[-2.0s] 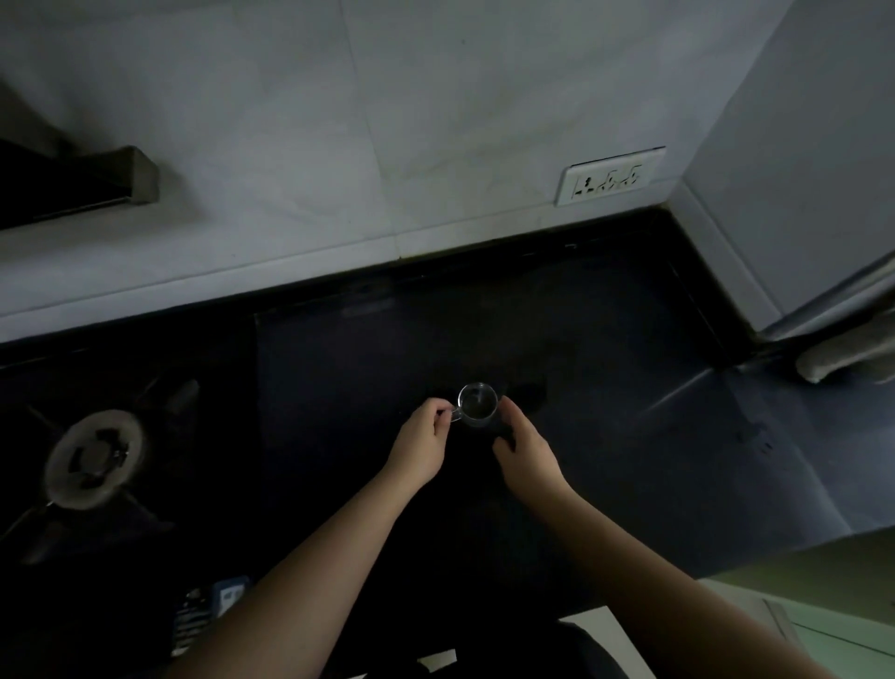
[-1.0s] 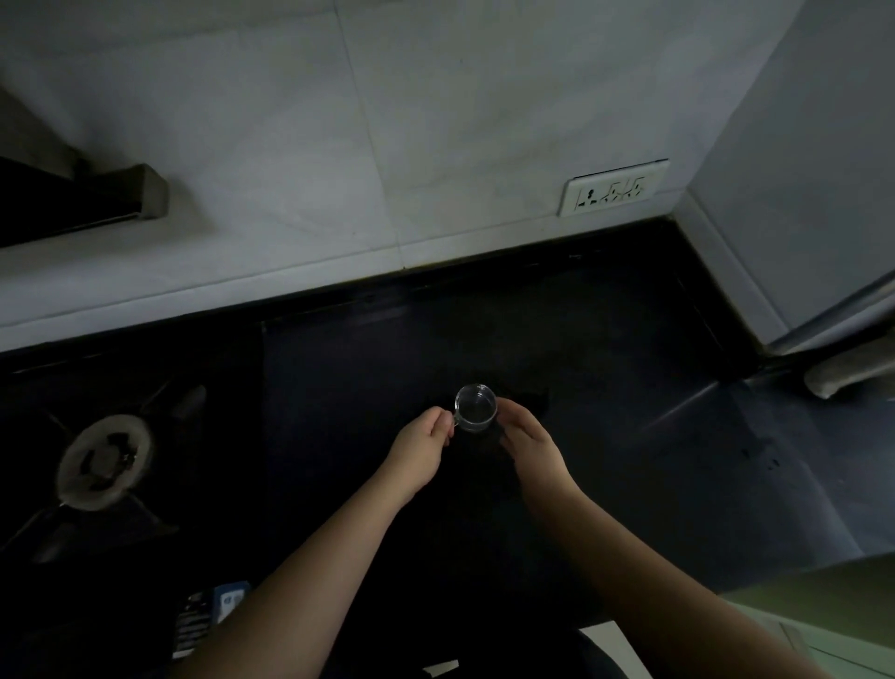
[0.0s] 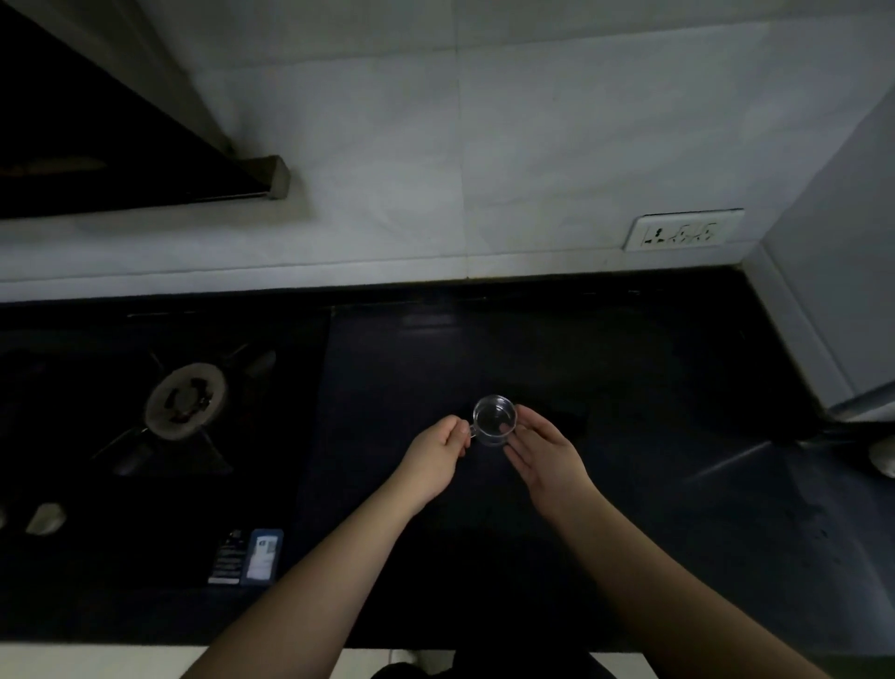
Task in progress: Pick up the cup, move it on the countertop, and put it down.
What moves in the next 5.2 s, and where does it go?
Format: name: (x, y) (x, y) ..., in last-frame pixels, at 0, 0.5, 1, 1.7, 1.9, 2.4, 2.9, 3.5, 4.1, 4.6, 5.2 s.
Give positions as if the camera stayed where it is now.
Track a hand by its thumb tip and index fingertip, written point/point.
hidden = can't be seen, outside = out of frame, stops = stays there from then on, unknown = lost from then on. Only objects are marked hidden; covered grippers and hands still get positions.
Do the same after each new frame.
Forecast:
small clear glass cup: (494, 420) (384, 448) (190, 573) outside outside outside outside outside outside outside outside
left hand: (463, 420)/(469, 445) (353, 459)/(364, 483) (151, 599)/(158, 633) outside outside outside outside outside outside outside outside
right hand: (512, 430)/(512, 411) (404, 450)/(403, 431) (227, 567)/(219, 547) outside outside outside outside outside outside outside outside

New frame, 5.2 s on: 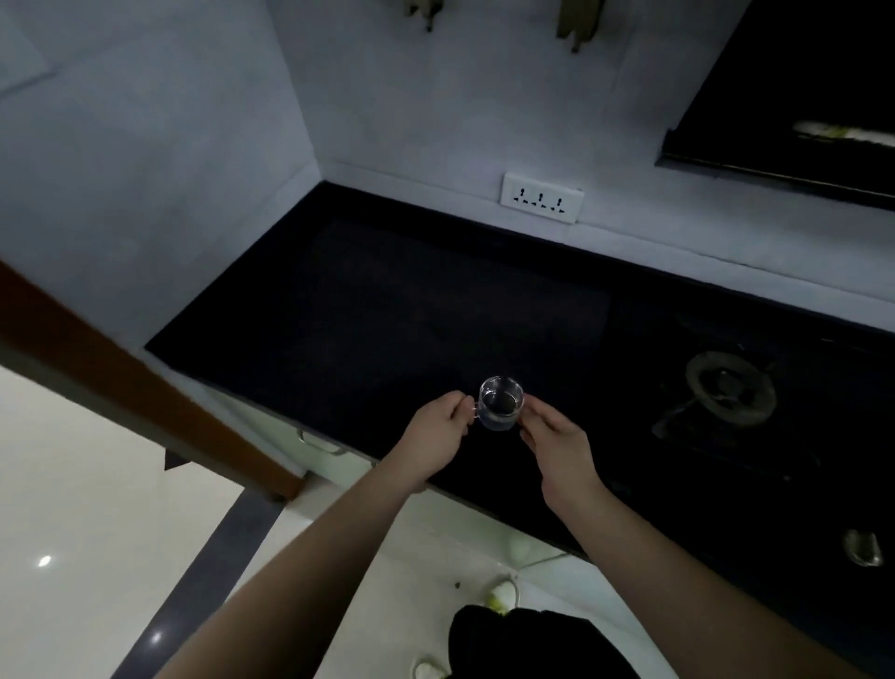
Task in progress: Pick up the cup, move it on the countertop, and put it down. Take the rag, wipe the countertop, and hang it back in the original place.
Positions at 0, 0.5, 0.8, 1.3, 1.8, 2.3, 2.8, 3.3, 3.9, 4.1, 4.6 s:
small clear glass cup: (499, 402) (538, 353) (550, 338) (562, 336) (570, 340) stops
left hand: (468, 396)/(470, 422) (511, 346)/(511, 369) (526, 328)/(523, 349) (542, 326)/(538, 342) (549, 331)/(546, 348) (551, 325)/(542, 333) (524, 335)/(526, 329) (544, 397)/(570, 359) (600, 589)/(656, 551) outside outside
right hand: (522, 408)/(517, 395) (561, 359)/(556, 349) (570, 346)/(565, 333) (579, 353)/(571, 332) (582, 360)/(578, 339) (591, 363)/(589, 345) (581, 362)/(575, 354) (573, 410)/(605, 401) (602, 625)/(656, 628) outside outside

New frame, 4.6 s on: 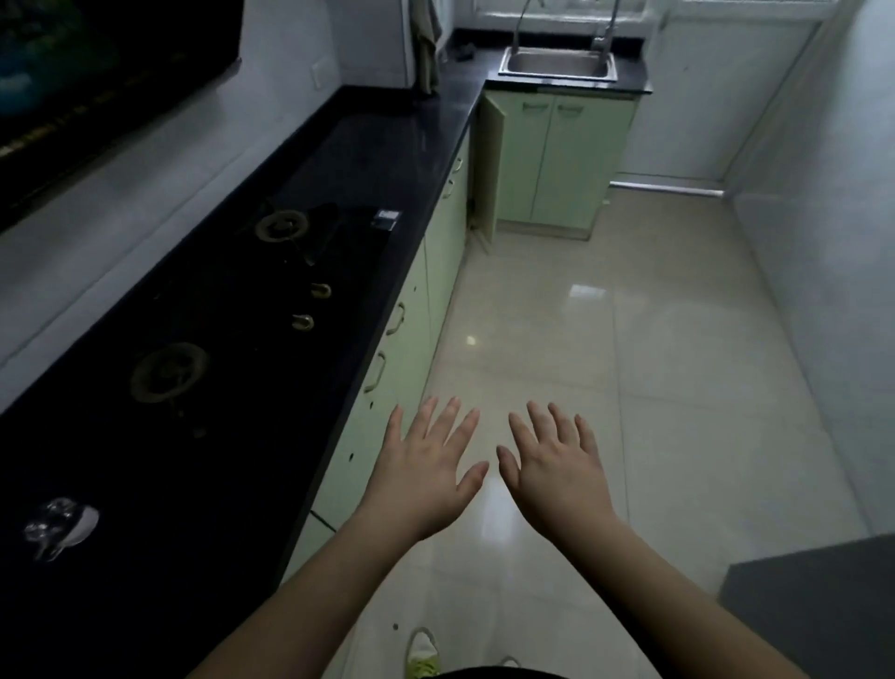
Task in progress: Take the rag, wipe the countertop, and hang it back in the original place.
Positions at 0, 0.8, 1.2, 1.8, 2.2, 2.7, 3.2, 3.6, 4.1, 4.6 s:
left hand: (482, 457)/(473, 401) (570, 342)/(571, 299) (646, 268)/(638, 231) (643, 174)/(636, 143) (591, 130)/(586, 109) (579, 104)/(575, 92) (579, 68)/(572, 60) (538, 55)/(532, 48) (500, 33)/(495, 28) (492, 22)/(483, 17)
right hand: (504, 451)/(522, 442) (584, 359)/(601, 359) (659, 286)/(663, 286) (658, 195)/(665, 170) (603, 138)/(604, 132) (592, 109)/(592, 118) (593, 61)/(588, 69) (547, 57)/(547, 46) (511, 34)/(510, 27) (503, 15)/(499, 6)

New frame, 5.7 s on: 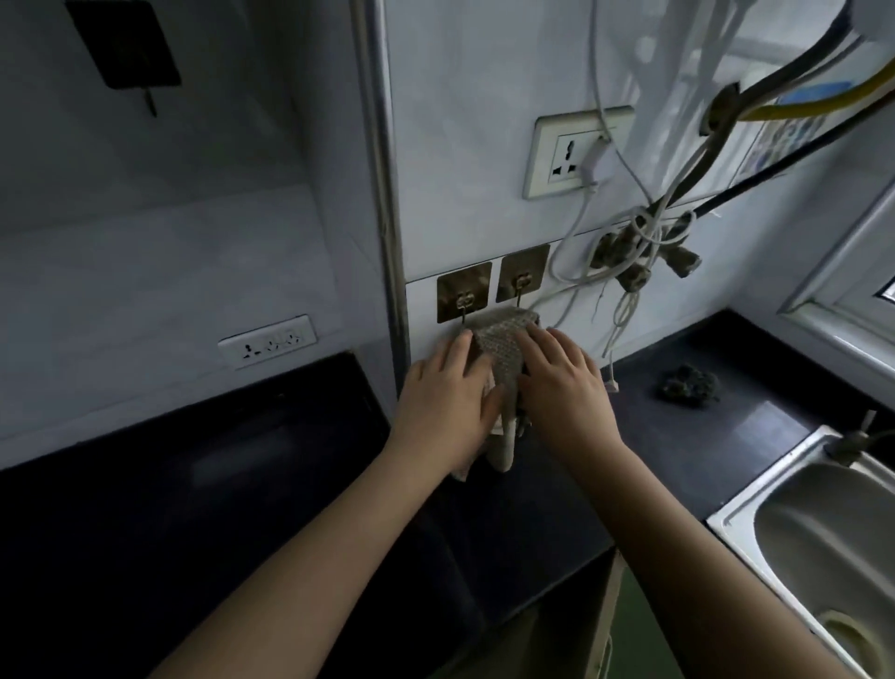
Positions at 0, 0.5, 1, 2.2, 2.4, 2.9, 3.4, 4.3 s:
gray cloth rag: (501, 385) (494, 392) (498, 389) (507, 417) (504, 414) (500, 403) (496, 413) (486, 433)
left hand: (500, 380)/(488, 347) (487, 363)/(485, 334) (475, 339)/(476, 311) (529, 374)/(525, 362) (506, 374)/(511, 361) (508, 368)/(516, 349) (514, 360)/(520, 352) (439, 395)/(438, 377)
right hand: (520, 377)/(519, 327) (518, 359)/(508, 327) (532, 321)/(525, 317) (548, 342)/(530, 329) (544, 329)/(542, 324) (549, 312)/(562, 311) (540, 335)/(525, 325) (551, 375)/(550, 375)

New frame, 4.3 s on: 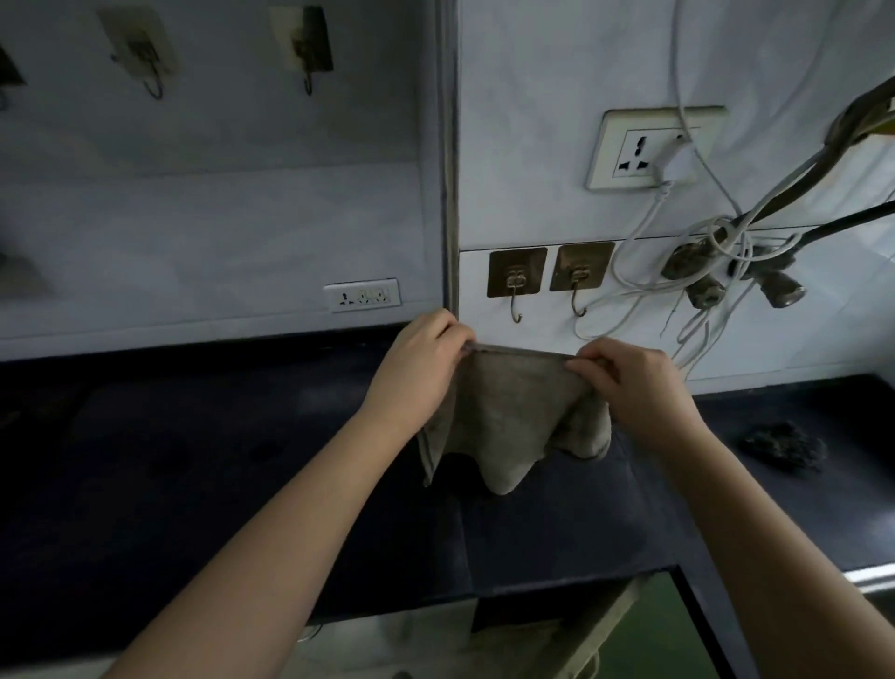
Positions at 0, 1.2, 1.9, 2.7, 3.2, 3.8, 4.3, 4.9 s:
gray cloth rag: (512, 412) (147, 673) (75, 670) (131, 484) (140, 316) (199, 395) (216, 394) (237, 398)
left hand: (463, 354)/(467, 340) (89, 632)/(106, 609) outside/(8, 600) (78, 428)/(84, 410) (75, 289)/(69, 278) (140, 391)/(151, 389) (167, 362)/(176, 353) (204, 406)/(209, 383)
right hand: (571, 363)/(574, 364) outside/(198, 634) (166, 591)/(190, 598) (217, 402)/(220, 402) (219, 274)/(217, 275) (260, 386)/(254, 382) (264, 363)/(273, 346) (253, 401)/(264, 378)

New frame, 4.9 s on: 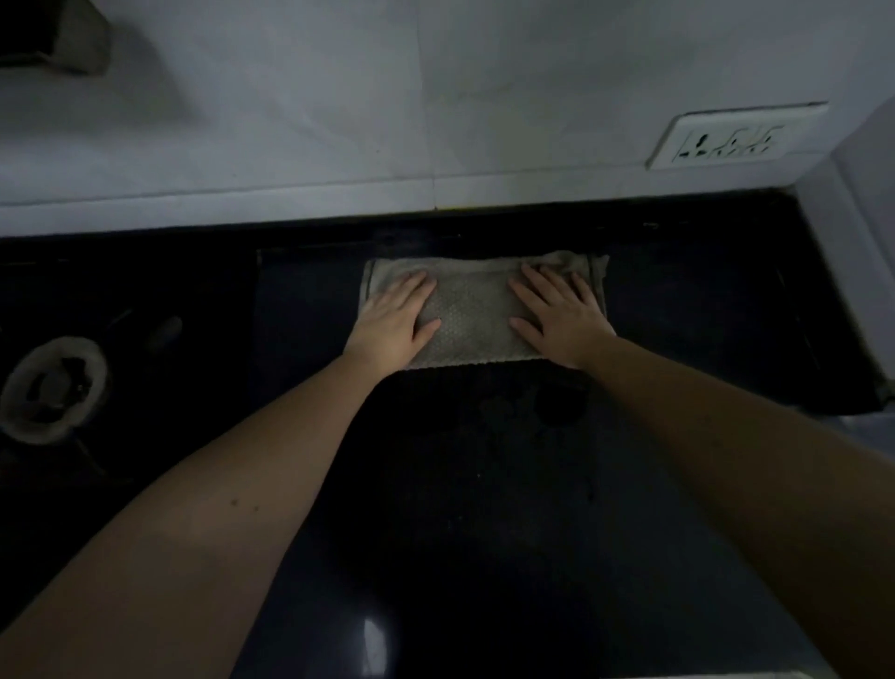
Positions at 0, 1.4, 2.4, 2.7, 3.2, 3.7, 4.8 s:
gray cloth rag: (480, 311) (486, 439) (504, 568) (501, 557) (484, 447) (481, 371) (677, 527)
left hand: (436, 321)/(428, 281) (436, 462)/(444, 413) (488, 595)/(454, 514) (493, 582)/(462, 506) (478, 468)/(453, 402) (480, 391)/(457, 335) (669, 547)/(653, 472)
right hand: (514, 320)/(513, 278) (539, 446)/(529, 397) (517, 599)/(537, 516) (508, 600)/(521, 515) (489, 478)/(504, 411) (489, 398)/(501, 339) (701, 569)/(725, 501)

